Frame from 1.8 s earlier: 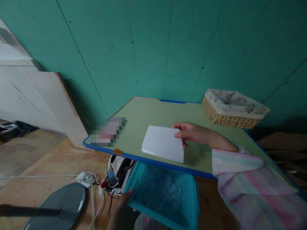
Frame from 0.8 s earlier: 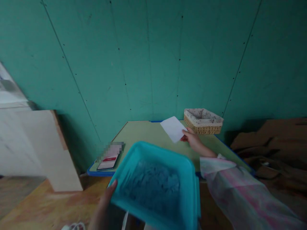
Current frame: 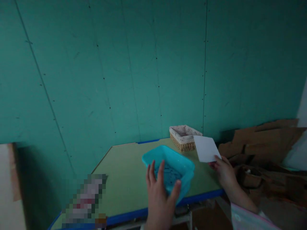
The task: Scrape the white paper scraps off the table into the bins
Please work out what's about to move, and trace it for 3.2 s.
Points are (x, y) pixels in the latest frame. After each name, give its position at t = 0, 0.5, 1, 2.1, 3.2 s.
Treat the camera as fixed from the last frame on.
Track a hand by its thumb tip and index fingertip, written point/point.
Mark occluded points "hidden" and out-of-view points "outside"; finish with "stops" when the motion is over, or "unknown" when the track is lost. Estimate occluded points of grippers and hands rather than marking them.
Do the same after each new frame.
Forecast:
white scraper card: (207, 149) (207, 150) (207, 147) (218, 149) (249, 154)
turquoise plastic bin: (168, 170) (165, 146) (165, 138) stops
fabric-lined wicker basket: (185, 137) (185, 137) (185, 137) (186, 137) (200, 153)
left hand: (169, 175)/(160, 160) (165, 150)/(167, 147) (169, 146)/(164, 138) (191, 157)/(192, 146) (204, 158)/(195, 158)
right hand: (213, 157)/(216, 157) (213, 157)/(219, 158) (209, 157)/(212, 154) (221, 158)/(224, 157) (235, 162)/(242, 163)

